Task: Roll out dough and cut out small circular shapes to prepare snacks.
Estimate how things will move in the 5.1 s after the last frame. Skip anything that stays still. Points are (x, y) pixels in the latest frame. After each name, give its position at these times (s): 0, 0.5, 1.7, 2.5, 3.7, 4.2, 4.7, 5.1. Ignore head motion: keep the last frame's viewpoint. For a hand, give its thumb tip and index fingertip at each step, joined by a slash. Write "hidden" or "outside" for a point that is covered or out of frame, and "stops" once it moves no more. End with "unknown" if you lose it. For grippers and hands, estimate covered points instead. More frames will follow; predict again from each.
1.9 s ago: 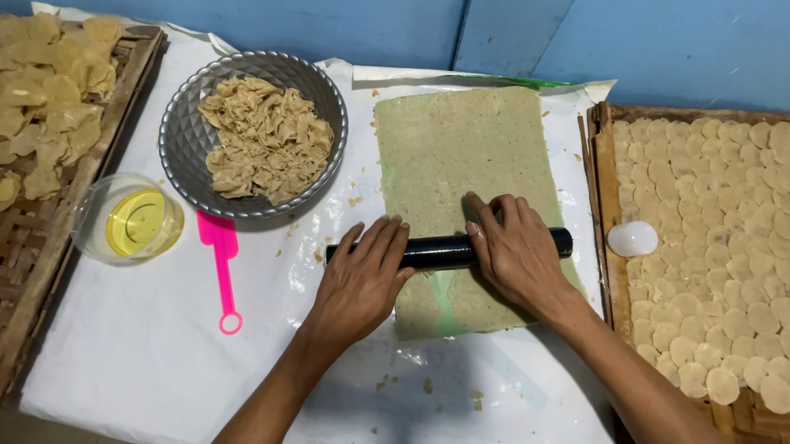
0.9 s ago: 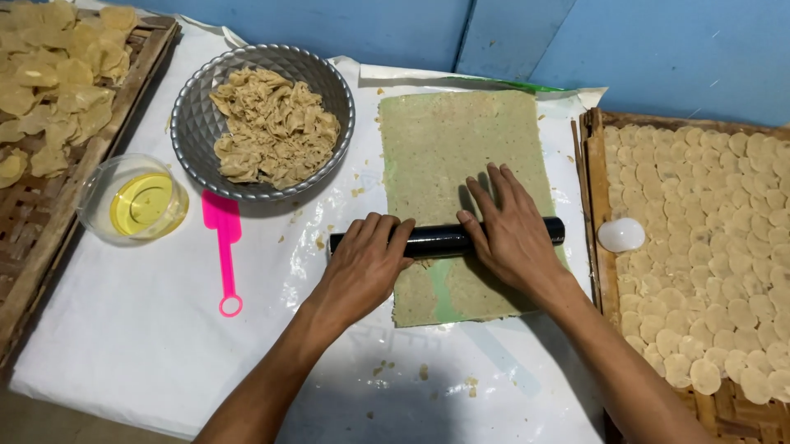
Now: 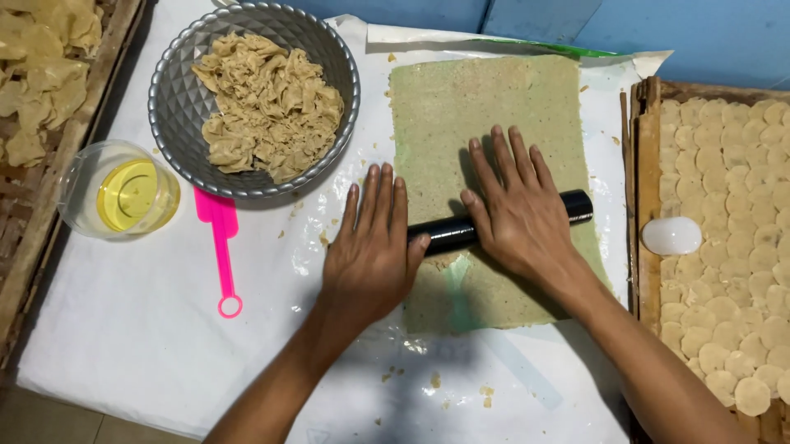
black rolling pin: (459, 232) (460, 247) (474, 249) (474, 225) (470, 194) (474, 259) (478, 242) (484, 244)
left hand: (429, 233)/(400, 182) (421, 222)/(387, 178) (440, 237)/(405, 189) (442, 174)/(417, 134) (449, 144)/(414, 105) (463, 286)/(434, 226) (465, 229)/(443, 195) (464, 234)/(446, 223)
right hand: (464, 190)/(472, 144) (448, 195)/(461, 152) (472, 211)/(482, 164) (475, 160)/(495, 114) (458, 122)/(479, 99) (465, 281)/(479, 217) (359, 167)/(364, 127) (300, 110)/(299, 110)

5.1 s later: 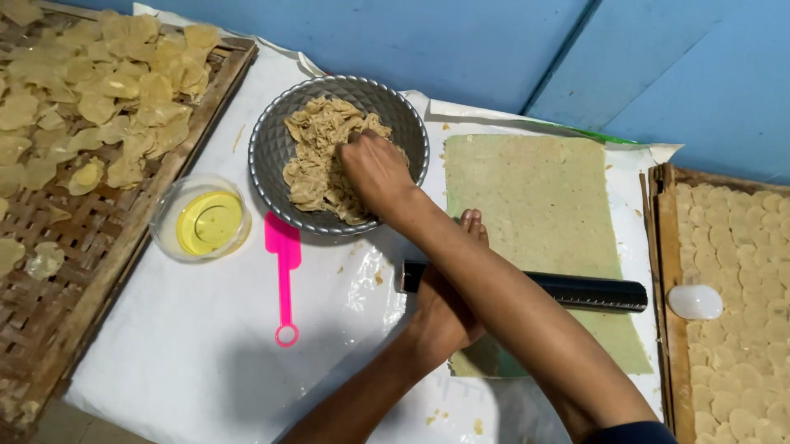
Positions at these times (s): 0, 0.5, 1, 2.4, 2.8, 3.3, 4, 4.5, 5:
black rolling pin: (525, 287) (524, 291) (530, 282) (521, 278) (516, 277) (523, 279) (519, 277) (522, 259) (521, 260)
small piece of dough: hidden hidden hidden (406, 155) (410, 166) (444, 179) (499, 201) (530, 301) (522, 302)
left hand: (507, 277)/(488, 267) (512, 287)/(495, 295) (504, 279)/(488, 281) (488, 288)/(468, 290) (489, 281)/(469, 288) (495, 273)/(481, 284) (513, 273)/(482, 224) (521, 228)/(485, 193) (520, 236)/(488, 198)
right hand: (354, 163)/(352, 163) (392, 151)/(395, 152) (387, 150)/(383, 141) (409, 158)/(410, 156) (420, 173)/(416, 163) (426, 182)/(407, 170) (492, 206)/(487, 193) (533, 306)/(526, 295) (515, 325)/(504, 308)

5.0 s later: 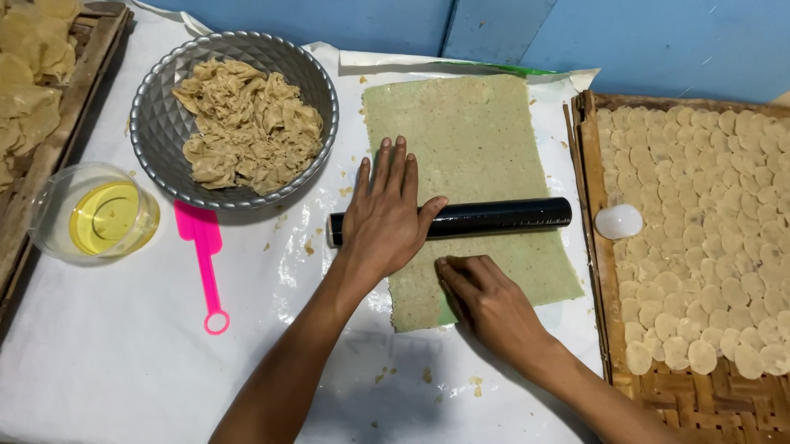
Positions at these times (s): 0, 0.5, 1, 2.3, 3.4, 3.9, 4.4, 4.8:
black rolling pin: (451, 221) (452, 236) (453, 254) (449, 268) (443, 269) (448, 311) (451, 358) (452, 378)
left hand: (444, 196)/(411, 159) (426, 252)/(433, 217) (433, 266)/(439, 230) (436, 261)/(416, 202) (427, 237)/(398, 201) (440, 339)/(408, 282) (418, 395)/(407, 359) (419, 404)/(398, 365)
right hand: (450, 288)/(438, 272) (470, 318)/(447, 285) (480, 253)/(489, 210) (484, 267)/(501, 219) (464, 225)/(475, 180) (484, 325)/(498, 274) (496, 398)/(508, 362) (479, 403)/(478, 352)

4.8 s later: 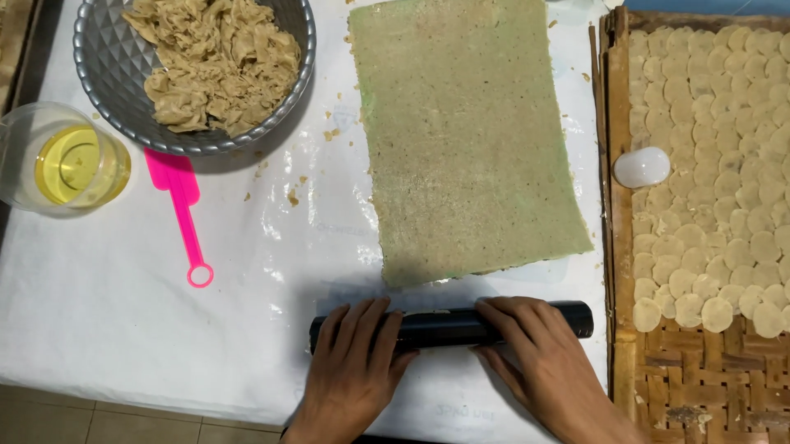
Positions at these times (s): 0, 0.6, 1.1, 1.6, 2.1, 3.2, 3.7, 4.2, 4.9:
black rolling pin: (451, 327) (454, 335) (451, 334) (456, 332) (450, 276) (458, 333) (465, 343) (467, 344) (480, 345)
left hand: (416, 350)/(395, 311) (410, 358)/(396, 339) (415, 353)/(402, 323) (422, 350)/(410, 314) (422, 300)/(415, 261) (421, 353)/(404, 320) (425, 362)/(413, 333) (429, 362)/(419, 335) (437, 360)/(423, 325)
right hand: (478, 352)/(480, 302) (426, 375)/(404, 335) (461, 273)/(451, 261) (455, 275)/(454, 269) (482, 261)/(484, 234) (539, 325)/(555, 283) (516, 275)/(497, 282) (494, 285)/(477, 289) (576, 271)/(562, 271)

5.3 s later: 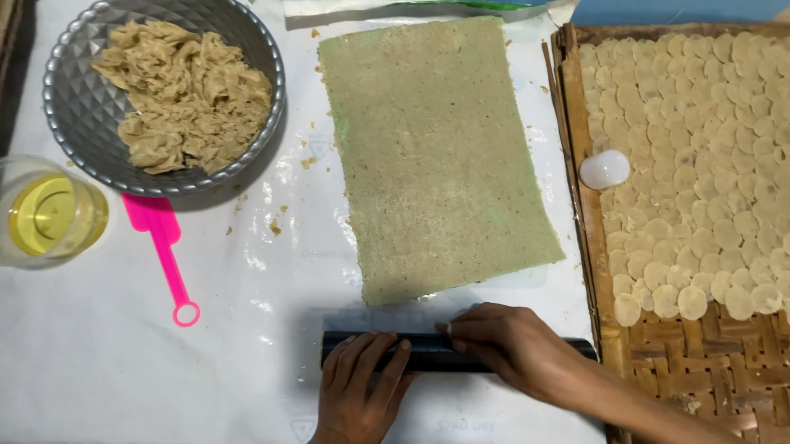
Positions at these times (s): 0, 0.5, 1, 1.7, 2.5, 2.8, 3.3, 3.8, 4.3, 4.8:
black rolling pin: (457, 353) (430, 372) (224, 307) (190, 290) stops
small white round cutter: (605, 170) (605, 170) (605, 170) (605, 170) (595, 134) (569, 14) (520, 90) (383, 168) (375, 166) (375, 164)
green mat with rolled dough sheet: (434, 158) (434, 158) (434, 158) (434, 158) (440, 153) (463, 174) (471, 249) (474, 256) stops
left hand: (415, 371)/(407, 345) (385, 387)/(366, 356) (229, 396)/(214, 387) (336, 314)/(287, 285) (379, 21)/(340, 15) (384, 31)/(360, 36) (330, 126)/(351, 126) (332, 127)/(354, 130) (333, 133)/(354, 134) (334, 134)/(355, 134)
right hand: (463, 354)/(445, 341) (314, 190)/(279, 166) (185, 121)/(173, 109) (185, 167)/(204, 115) (581, 141)/(608, 121) outside/(558, 21) (505, 91)/(531, 80) (372, 181)/(386, 146) (366, 180)/(386, 156) (366, 175)/(384, 155)

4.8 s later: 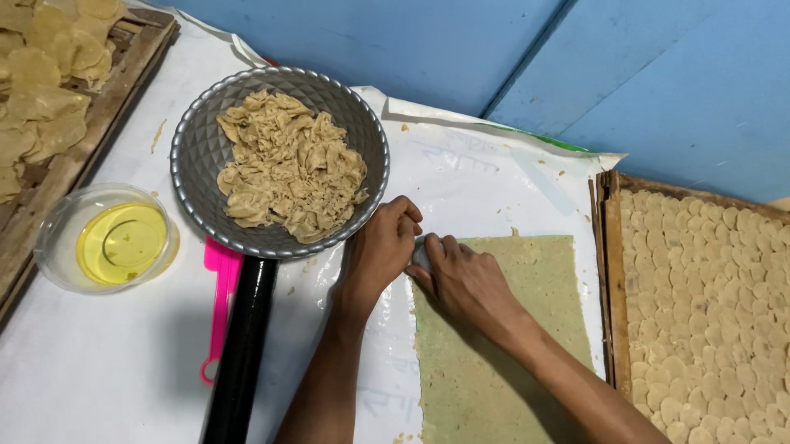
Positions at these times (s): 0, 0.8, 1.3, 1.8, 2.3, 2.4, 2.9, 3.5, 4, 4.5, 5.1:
small white round cutter: (422, 254) (458, 255) (457, 252) (496, 258) (483, 252) (483, 252) (534, 257) (517, 247) (564, 253) (548, 249) (605, 256)
left hand: (400, 225)/(417, 227) (405, 226)/(418, 244) (403, 226)/(417, 241) (405, 229)/(419, 244) (403, 230)/(417, 245) (403, 228)/(418, 244) (408, 228)/(422, 243) stops
right hand: (416, 265)/(433, 248) (448, 266)/(464, 243) (445, 262)/(461, 246) (487, 270)/(501, 241) (472, 261)/(486, 245) (473, 258)/(487, 246) (522, 266)/(535, 242) (503, 252)/(517, 244) (550, 263)/(566, 241) (534, 252)/(549, 248) (591, 260)/(606, 248)

